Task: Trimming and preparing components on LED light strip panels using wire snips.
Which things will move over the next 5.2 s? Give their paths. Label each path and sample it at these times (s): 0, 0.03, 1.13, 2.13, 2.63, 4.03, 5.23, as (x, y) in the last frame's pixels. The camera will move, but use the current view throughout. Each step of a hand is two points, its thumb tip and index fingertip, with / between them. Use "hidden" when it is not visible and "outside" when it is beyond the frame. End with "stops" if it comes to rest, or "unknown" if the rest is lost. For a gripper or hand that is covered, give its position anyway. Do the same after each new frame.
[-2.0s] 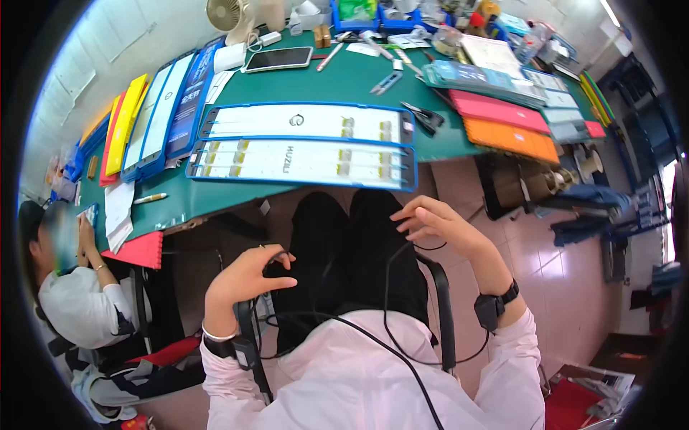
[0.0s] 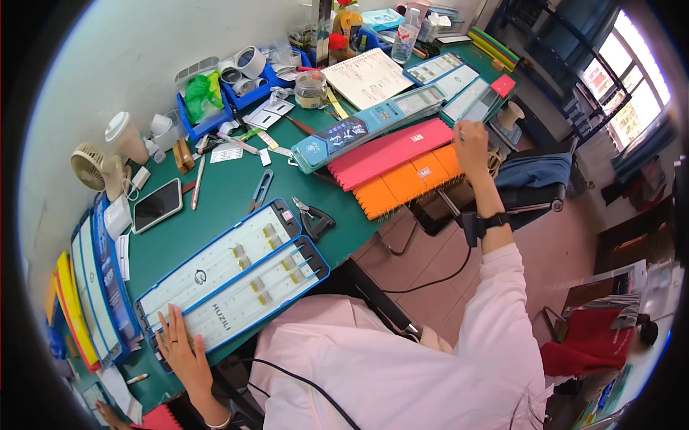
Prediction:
fishing line with hooks: hidden hidden hidden hidden (205, 349) (218, 344) (203, 233)
right hand: (458, 129)/(458, 129) (465, 127)/(465, 127) outside (234, 307)/(236, 306) (227, 334)/(226, 331) (228, 328)/(225, 325) (323, 219)/(322, 195)

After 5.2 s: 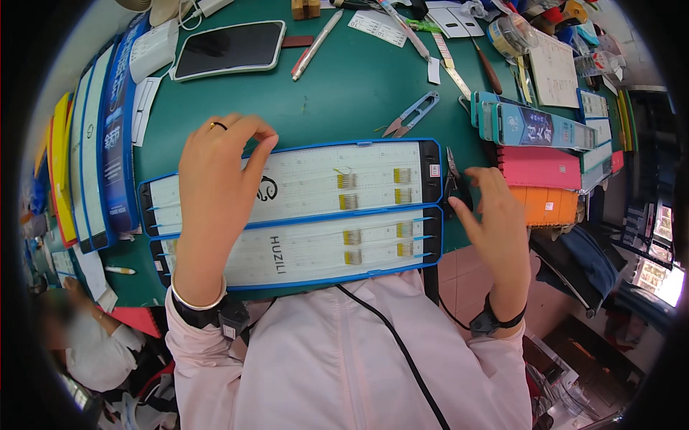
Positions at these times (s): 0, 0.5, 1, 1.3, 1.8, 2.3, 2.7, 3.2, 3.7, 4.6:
black-handled snips: (456, 187) (462, 187) (456, 172) (446, 136) (430, 144) (411, 169) (409, 170) stops
yellow-wrapped fishing hook: (340, 171) (340, 171) (344, 173) (344, 176) (348, 177) (348, 178) (349, 177) (348, 178) (350, 180) (351, 184)
left hand: (267, 140)/(263, 138) (293, 176)/(297, 130) (316, 177)/(322, 162) (319, 180)/(322, 166) (322, 182)/(326, 166) (318, 181)/(328, 168) (318, 180)/(329, 166) (317, 179)/(328, 166) (320, 184)/(331, 167) (327, 188)/(337, 171)
right hand: (461, 195)/(475, 167) (463, 204)/(470, 187) (460, 176)/(474, 168) (456, 141)/(468, 135) (417, 166)/(457, 106) (393, 191)/(422, 166) (391, 191)/(419, 166) (394, 187)/(419, 172) (391, 186)/(418, 174) (388, 190)/(418, 173)

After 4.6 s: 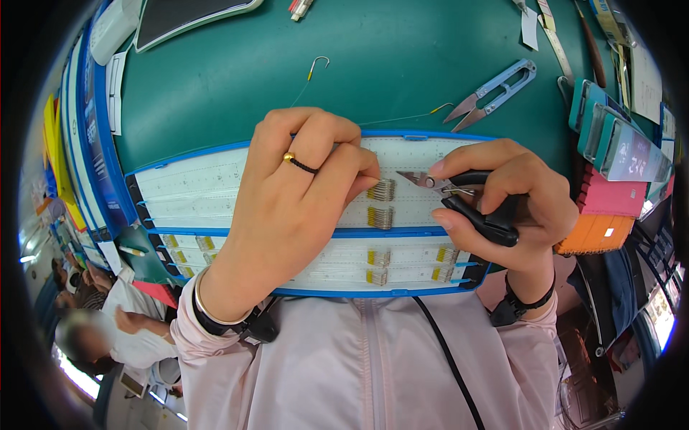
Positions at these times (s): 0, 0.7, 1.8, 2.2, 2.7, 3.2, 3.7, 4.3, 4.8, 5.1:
left hand: (351, 180)/(365, 164) (351, 181)/(362, 165) (365, 260)/(357, 184) (357, 261)/(342, 185) (355, 254)/(340, 183) (355, 253)/(343, 179) (361, 253)/(354, 181) unknown
right hand: (437, 207)/(487, 199) (433, 227)/(487, 203) (458, 206)/(496, 207) (444, 210)/(491, 205) (445, 206)/(488, 207) (440, 207)/(486, 200) (446, 214)/(492, 205) (449, 206)/(496, 205) (444, 209)/(495, 206) (444, 212)/(493, 206)

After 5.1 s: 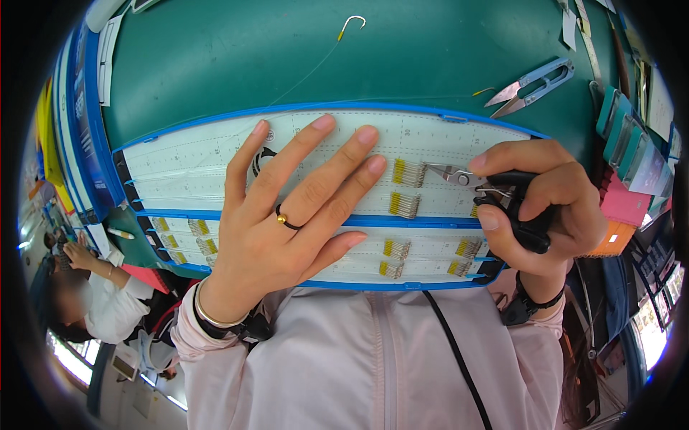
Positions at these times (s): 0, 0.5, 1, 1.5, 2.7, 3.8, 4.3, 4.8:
black-handled snips: (504, 192) (506, 193) (509, 195) (498, 197) (520, 199) (511, 201) (506, 207) (528, 193)
left hand: (367, 234)/(361, 163) (358, 223)/(365, 160) (364, 230)/(357, 162) unknown
right hand: (478, 207)/(530, 205) (479, 208)/(532, 205) (491, 195)/(535, 208) (467, 207)/(525, 211) (498, 207)/(545, 206) (493, 200)/(531, 210) (490, 208)/(528, 217) (514, 195)/(553, 199)

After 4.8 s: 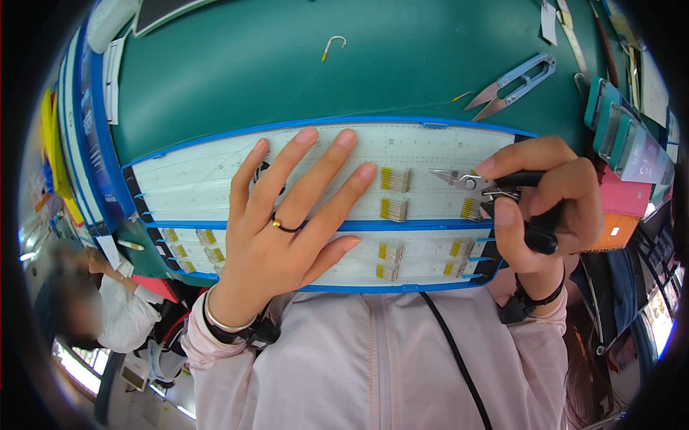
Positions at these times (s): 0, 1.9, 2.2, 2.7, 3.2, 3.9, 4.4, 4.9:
black-handled snips: (510, 195) (502, 388) (440, 415) (487, 394) (526, 369) (516, 364) (516, 363) (528, 331)
left hand: (363, 237)/(352, 172) (302, 363)/(295, 361) outside/(304, 429) (275, 387)/(283, 378) (248, 427)/(252, 422) outside outside (219, 414)/(229, 411)
right hand: (497, 198)/(536, 199) (515, 403)/(501, 377) (450, 429)/(436, 403) unknown

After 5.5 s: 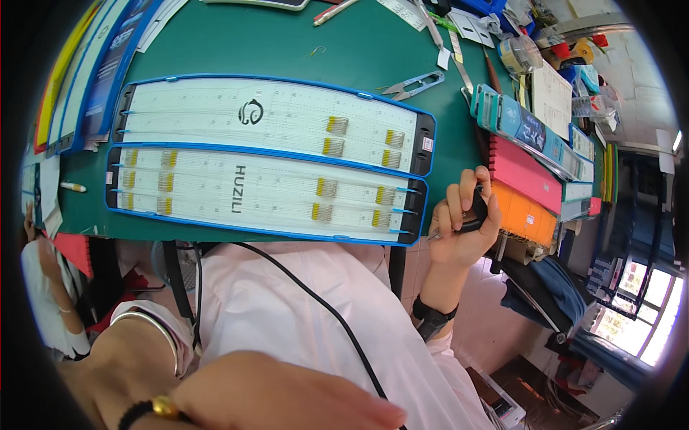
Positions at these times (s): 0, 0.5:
left hand: (593, 28)/(597, 95) (625, 123)/(532, 327)

